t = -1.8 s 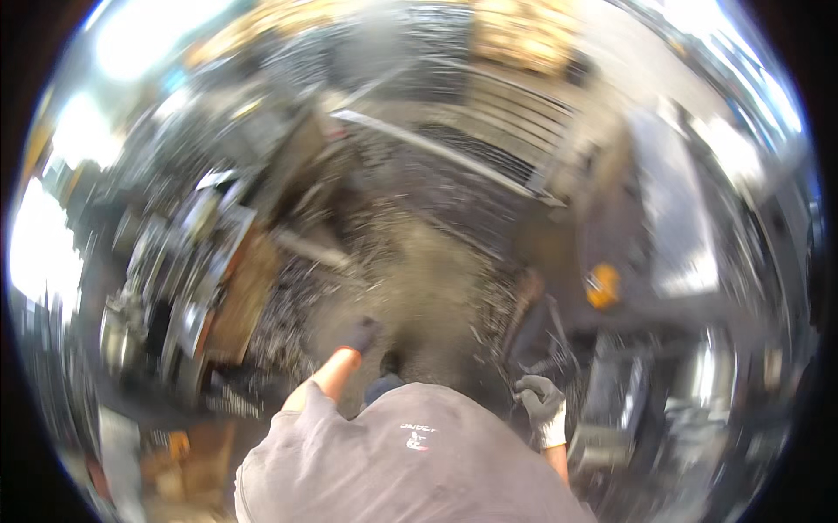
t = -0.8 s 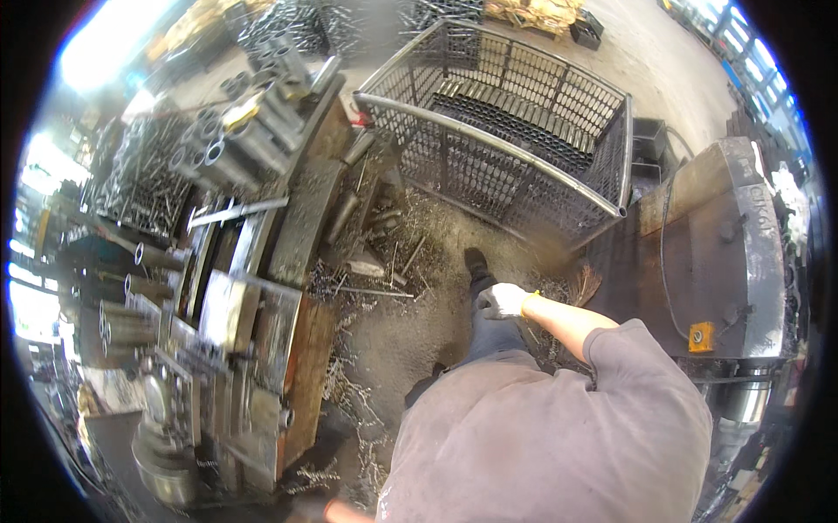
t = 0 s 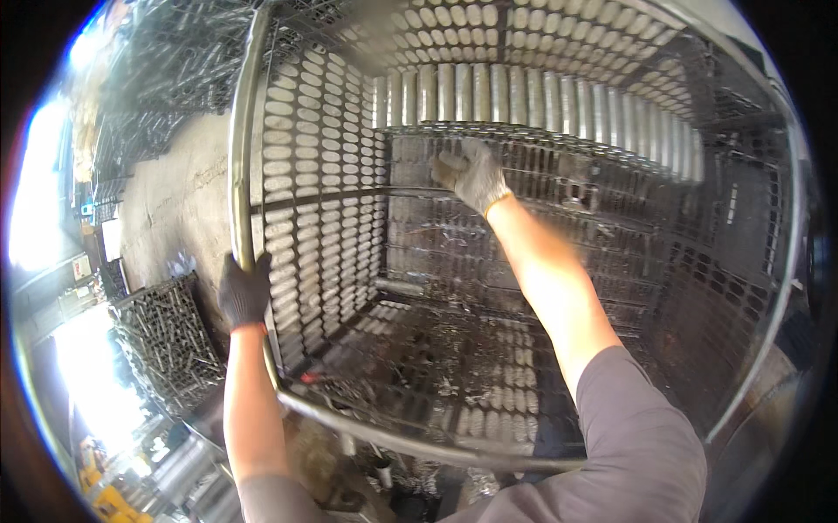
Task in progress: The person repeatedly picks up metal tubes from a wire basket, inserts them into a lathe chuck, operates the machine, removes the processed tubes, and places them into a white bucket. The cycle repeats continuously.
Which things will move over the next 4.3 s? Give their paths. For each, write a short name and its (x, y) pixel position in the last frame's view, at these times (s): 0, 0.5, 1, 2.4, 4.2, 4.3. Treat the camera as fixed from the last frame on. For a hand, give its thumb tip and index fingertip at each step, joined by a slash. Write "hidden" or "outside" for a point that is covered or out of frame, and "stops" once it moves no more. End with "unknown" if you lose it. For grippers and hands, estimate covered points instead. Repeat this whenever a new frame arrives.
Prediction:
steel tube: (463, 94) (435, 97) (612, 421) outside outside outside
steel tube: (482, 94) (455, 96) (628, 410) outside outside outside
left hand: (268, 253)/(241, 260) (273, 272)/(250, 279) (362, 301)/(292, 271) outside outside outside
right hand: (462, 140)/(457, 147) (466, 111)/(453, 116) (597, 390)/(607, 380) outside outside outside

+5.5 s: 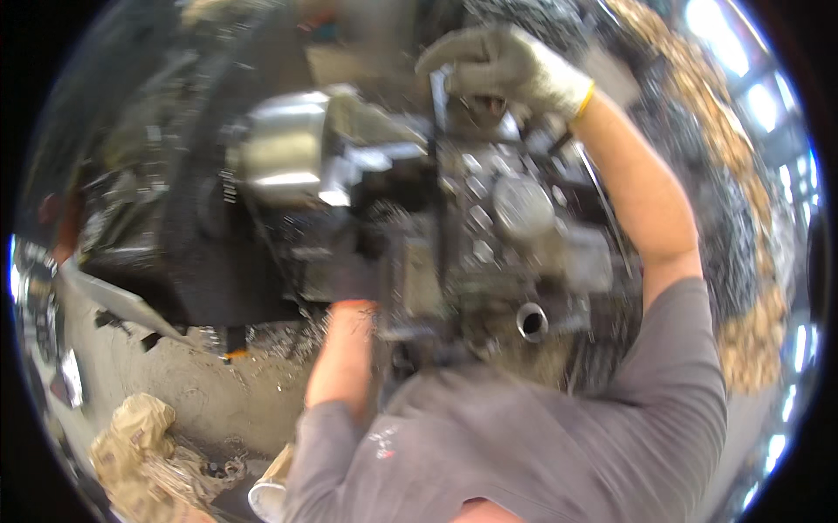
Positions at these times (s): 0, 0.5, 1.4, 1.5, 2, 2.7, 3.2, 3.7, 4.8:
steel tube: (524, 324) (495, 316) (424, 169) (426, 169) (399, 161) (399, 161) (399, 161) hidden hidden
steel tube: hidden hidden hidden hidden (456, 159) (654, 298) (433, 437) outside outside
left hand: (357, 232)/(353, 221) (535, 346)/(531, 276) (205, 373)/(225, 377) (202, 374)/(221, 381) (203, 374)/(203, 375) (105, 215)/(79, 194) (409, 428)/(394, 415) outside outside
right hand: (457, 95)/(431, 84) (574, 282)/(562, 242) (458, 189)/(458, 167) (441, 187)/(440, 166) (483, 178)/(480, 171) (649, 296)/(660, 263) (424, 456)/(401, 431) outside outside

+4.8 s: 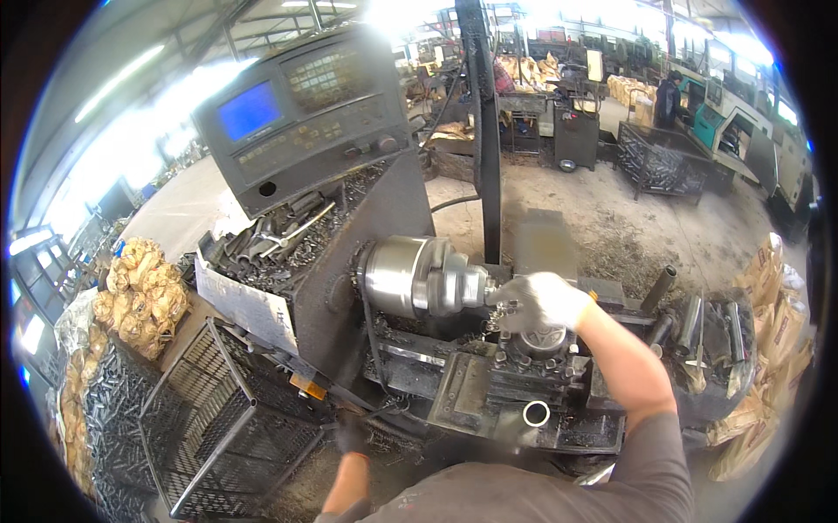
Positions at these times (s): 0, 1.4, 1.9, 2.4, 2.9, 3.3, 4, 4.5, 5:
steel tube: (529, 422) (529, 422) (529, 422) (521, 418) (526, 283) (488, 284) (491, 282) (491, 282) hidden
steel tube: (492, 288) hidden (667, 380) hidden hidden hidden hidden hidden hidden
left hand: (362, 415)/(352, 413) (495, 297)/(494, 270) (472, 310)/(479, 272) (431, 309)/(433, 255) (378, 369)/(379, 365) (292, 400)/(309, 402) (361, 233)/(340, 204) (423, 326)/(416, 305) outside
right hand: (508, 325)/(500, 300) (507, 308)/(511, 306) (646, 407)/(662, 396) (519, 429)/(525, 398) (560, 293)/(563, 287) (500, 292)/(485, 266) (616, 378)/(609, 360) (562, 413)/(547, 398) (370, 482)/(366, 479)

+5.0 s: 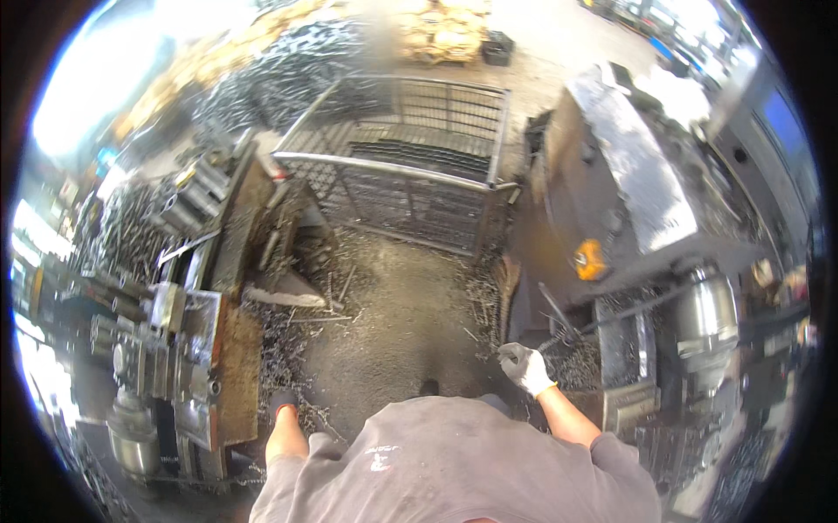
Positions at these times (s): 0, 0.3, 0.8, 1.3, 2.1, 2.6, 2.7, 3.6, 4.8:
steel tube: hidden hidden hidden (124, 393) (124, 393) (124, 393) (124, 393) (124, 393) (146, 351)
left hand: (292, 392)/(287, 393) (322, 450)/(323, 451) (333, 419)/(333, 423) (305, 436)/(312, 438) (306, 483)/(309, 481) outside outside (329, 468)/(334, 468) (333, 472)/(338, 471)
right hand: (505, 358)/(502, 351) (492, 367)/(493, 364) (419, 289)/(422, 292) (362, 293)/(364, 294) (121, 352)/(100, 337) (147, 370)/(143, 382) (143, 371)/(138, 380) (135, 355)/(136, 356) (170, 328)/(170, 322)

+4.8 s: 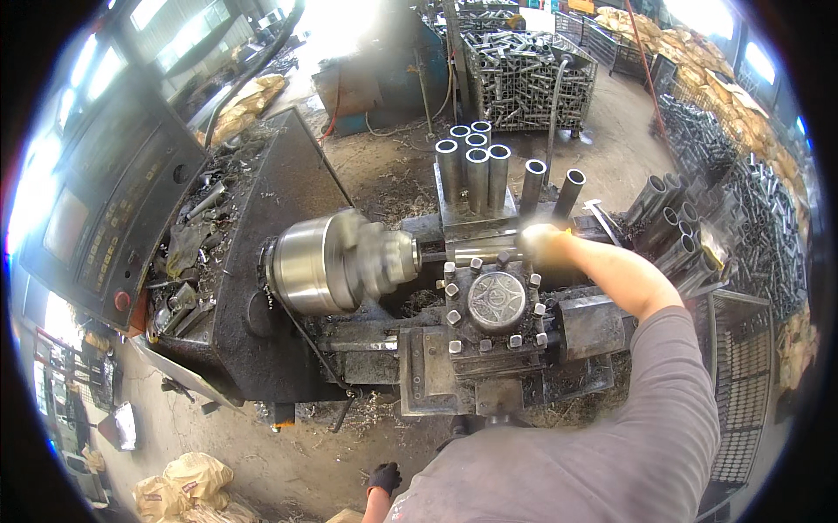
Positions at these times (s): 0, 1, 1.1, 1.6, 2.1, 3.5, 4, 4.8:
steel tube: (487, 247) hidden hidden hidden hidden (463, 477) outside hidden
steel tube: (498, 179) (454, 244) (454, 246) (455, 250) (435, 242) (408, 308) hidden hidden
left hand: (395, 458)/(395, 458) (347, 439)/(350, 438) (334, 436)/(336, 434) (268, 433)/(286, 436) (273, 432)/(287, 433) (441, 492)/(432, 492) outside outside
right hand: (524, 259)/(528, 252) (495, 251)/(497, 234) (494, 256)/(498, 239) (478, 263)/(483, 248) (452, 252)/(433, 224) (463, 480)/(443, 467) outside unknown

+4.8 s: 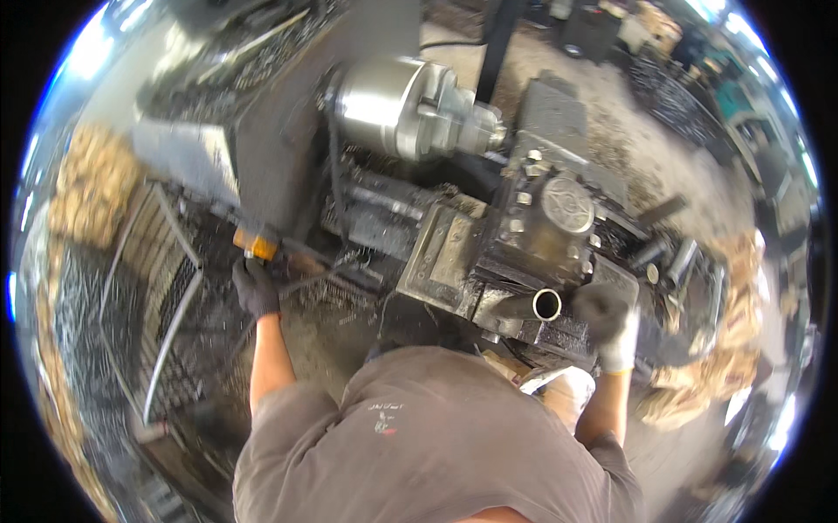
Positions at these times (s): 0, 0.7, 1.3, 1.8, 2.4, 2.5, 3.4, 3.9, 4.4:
steel tube: (529, 307) (529, 307) (529, 307) (529, 307) (529, 307) (529, 307) (521, 304) (538, 140) (493, 131)
steel tube: (499, 133) (499, 133) (499, 133) (580, 171) (685, 243) (681, 289) hidden hidden hidden
left hand: (252, 259)/(241, 258) (280, 273)/(281, 271) (435, 235)/(430, 202) (500, 152)/(512, 117) (510, 143)/(514, 121) (560, 137)/(562, 117) (507, 73)/(503, 45) (278, 252)/(297, 251) (242, 260)/(259, 257)
right hand: (573, 286)/(586, 257) (579, 184)/(586, 163) (512, 154)/(516, 141) (514, 163)/(511, 164) (642, 249)/(657, 230) (635, 297)/(652, 282) (517, 314)/(526, 284) (568, 164)/(573, 157) (491, 136)/(483, 106)

